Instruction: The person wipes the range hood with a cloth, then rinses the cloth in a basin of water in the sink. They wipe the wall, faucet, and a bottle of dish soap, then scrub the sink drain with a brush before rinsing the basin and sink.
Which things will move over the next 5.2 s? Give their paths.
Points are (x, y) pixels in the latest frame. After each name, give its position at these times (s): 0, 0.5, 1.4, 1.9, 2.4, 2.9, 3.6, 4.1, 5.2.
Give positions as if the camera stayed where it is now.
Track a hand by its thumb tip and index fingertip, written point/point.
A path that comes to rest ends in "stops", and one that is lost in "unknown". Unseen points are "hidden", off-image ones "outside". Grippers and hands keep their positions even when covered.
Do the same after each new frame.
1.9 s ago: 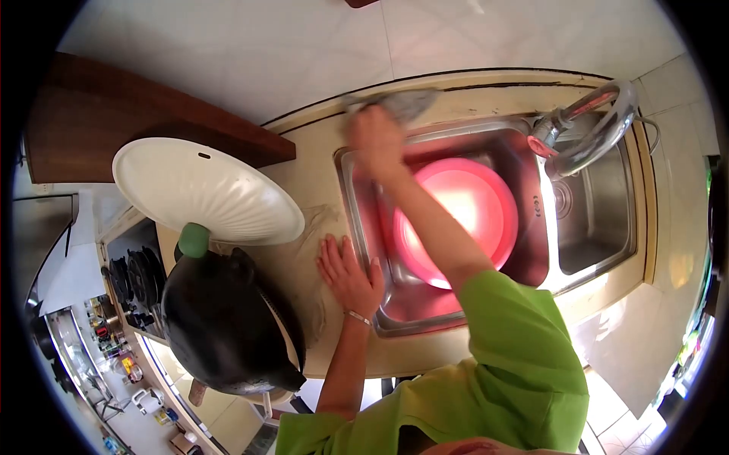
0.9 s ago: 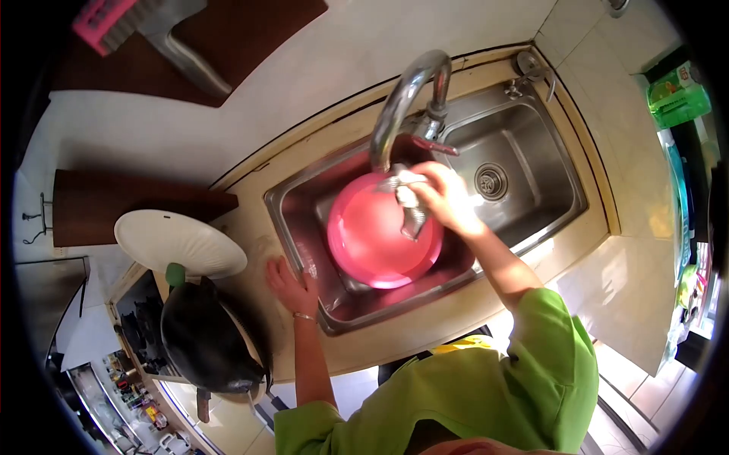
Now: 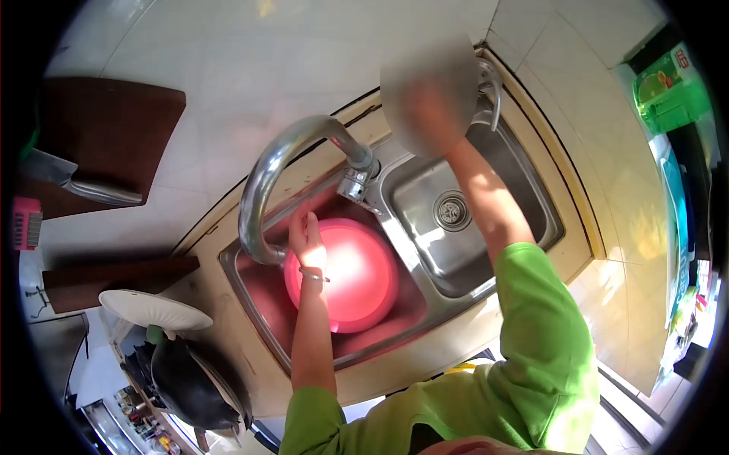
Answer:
silver-grey dishcloth: hidden hidden (486, 272) (415, 183) (375, 207) (348, 271) stops
small beige cloth: hidden hidden hidden (437, 305) (402, 325) (324, 148) (283, 160) (354, 148) (378, 179)
large chrome gooseneck faucet spout: (285, 146) (285, 146) (285, 146) (266, 164) (248, 195) (248, 195) (271, 178) (300, 143) (290, 153)
left hand: (307, 215)/(305, 202) (313, 234)/(308, 224) (292, 293)/(296, 280) (228, 251)/(232, 218) (313, 308)/(310, 276) (286, 286)/(244, 256) (279, 222)/(266, 217) (279, 223)/(269, 227) (285, 227)/(272, 226)
right hand: (411, 99)/(417, 94) (493, 158)/(494, 147) (490, 323)/(505, 310) (449, 273)/(422, 259) (378, 289)/(348, 284) (342, 192)/(321, 135) (290, 176)/(258, 142) (345, 163)/(344, 121) (383, 182)/(381, 168)

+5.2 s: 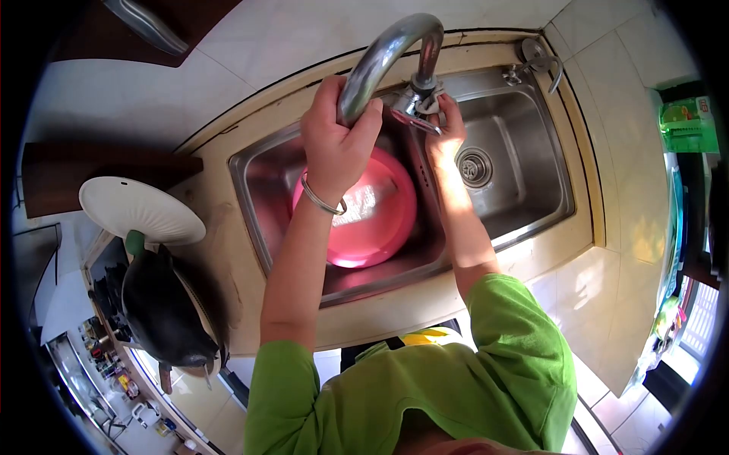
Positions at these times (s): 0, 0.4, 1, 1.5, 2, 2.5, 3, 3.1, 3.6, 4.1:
small beige cloth: (433, 108) (426, 133) (356, 145) (381, 110) (420, 150) (372, 105) (358, 79) (384, 88) (386, 107) (436, 143)
left hand: (375, 102)/(358, 99) (361, 120)/(348, 96) (355, 150)/(355, 149) (400, 132)/(396, 121) (412, 167)/(408, 153) (412, 91)/(413, 86) (358, 84)/(363, 75) (374, 86)/(381, 77) (410, 127)/(403, 111) (452, 159)/(459, 148)
right hand: (436, 112)/(439, 98) (440, 142)/(437, 132) (451, 141)/(457, 137) (436, 128)/(430, 109) (448, 123)/(429, 111) (443, 130)/(430, 116) (456, 126)/(440, 113) (459, 125)/(444, 115) (477, 134)/(466, 123) (484, 158)/(478, 141)

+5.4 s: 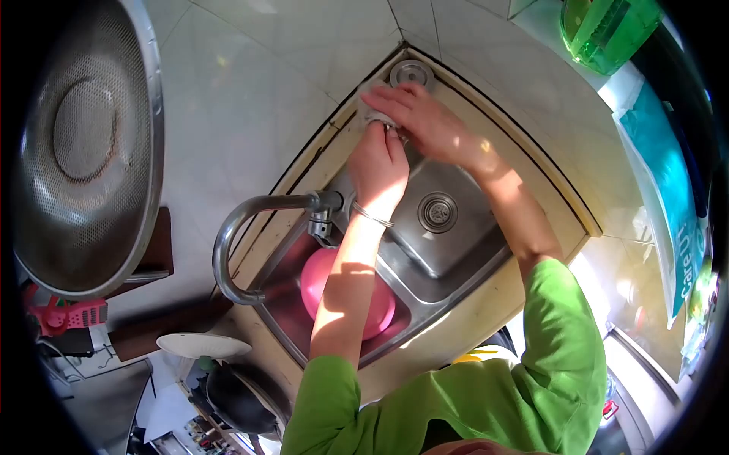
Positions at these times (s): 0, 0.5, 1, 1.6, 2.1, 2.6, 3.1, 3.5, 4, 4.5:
small beige cloth: (377, 111) (400, 109) (395, 117) (372, 110) (401, 158) (420, 106) (437, 117) (528, 202) (431, 300) (259, 114)
left hand: (391, 134)/(391, 127) (391, 135)/(386, 112) (391, 134)/(383, 110) (387, 138)/(361, 117) (385, 135)/(358, 107) (377, 163)/(373, 154) (387, 198)/(384, 187) (347, 286)/(345, 275) (304, 343)/(302, 337) (268, 314)/(263, 307)
right hand: (397, 127)/(372, 95) (401, 117)/(395, 95) (400, 114)/(390, 107) (417, 107)/(391, 95) (411, 162)/(399, 153) (422, 128)/(418, 108) (439, 140)/(438, 126) (513, 219)/(511, 199) (426, 311)/(432, 303) (274, 127)/(267, 86)

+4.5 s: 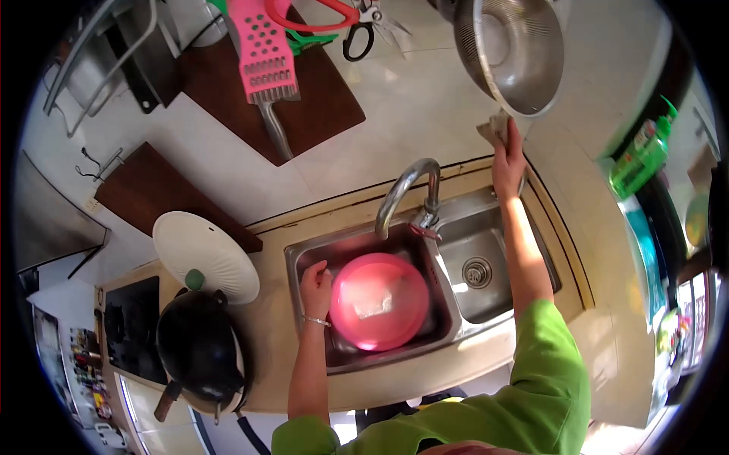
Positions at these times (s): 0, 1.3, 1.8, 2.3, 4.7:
small beige cloth: (494, 129) (376, 74) (409, 39) hidden hidden
right hand: (499, 140)/(509, 121) (392, 77)/(386, 71) (391, 55)/(389, 51) (382, 19)/(377, 8) unknown

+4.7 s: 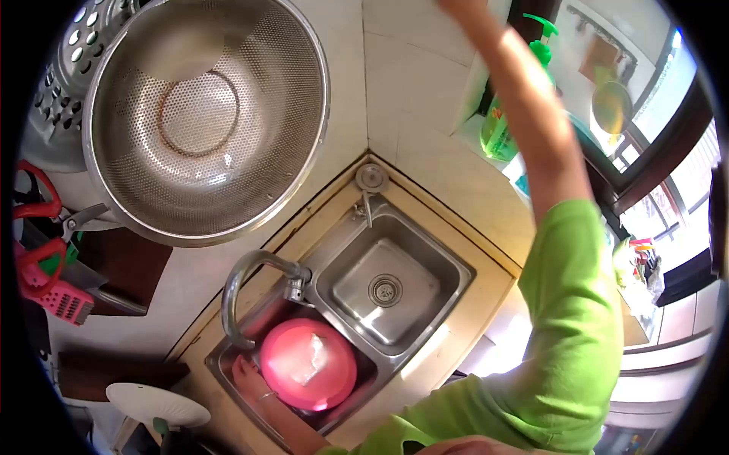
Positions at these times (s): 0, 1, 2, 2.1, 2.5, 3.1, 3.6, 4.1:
small beige cloth: hidden (404, 110) (561, 274) (555, 260) (501, 185) (540, 269) (624, 262) hidden
dark blue toothpaste tube: hidden hidden (584, 200) (584, 200) (584, 200) (584, 200) (588, 198) (596, 167)

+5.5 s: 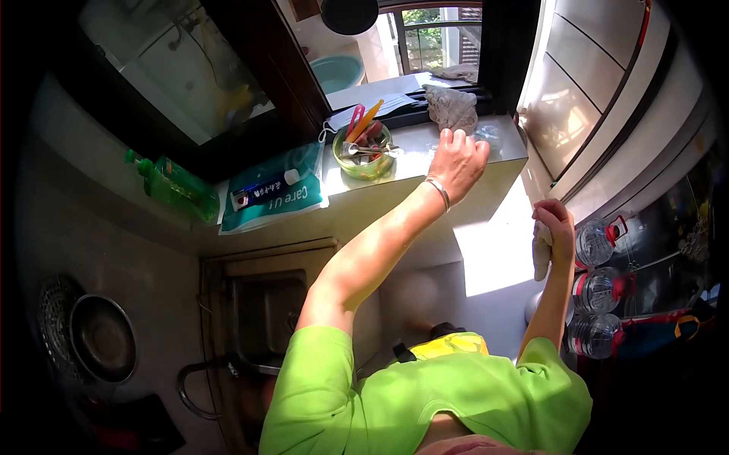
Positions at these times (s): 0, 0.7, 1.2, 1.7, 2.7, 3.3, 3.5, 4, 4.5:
small beige cloth: (541, 250) (503, 152) (503, 109) (499, 120) (468, 129) (352, 145) (341, 170) (502, 129) (474, 220)
crumpled clear plastic bag: (487, 141) (457, 58) (451, 33) (445, 63) (422, 72) stops
crumpled grey rag: (451, 108) (451, 112) (455, 59) (444, 86) (433, 86) stops
green cup of small utensils: (364, 149) (364, 149) (364, 149) (364, 149) (365, 149) (304, 160) (295, 153) (425, 128) (442, 132)
left hand: (473, 155)/(472, 153) (436, 63)/(452, 48) (436, 60)/(447, 40) (427, 87)/(435, 73) (374, 176)/(371, 164) (299, 195)/(290, 183) (289, 187)/(281, 175) (426, 151)/(421, 140) (370, 207)/(360, 145)
right hand: (541, 211)/(537, 207) (464, 118)/(472, 123) (487, 65)/(475, 73) (509, 131)/(500, 117) (485, 142)/(470, 130) (365, 162)/(352, 154) (355, 176)/(345, 174) (517, 139)/(508, 134) (488, 218)/(474, 215)

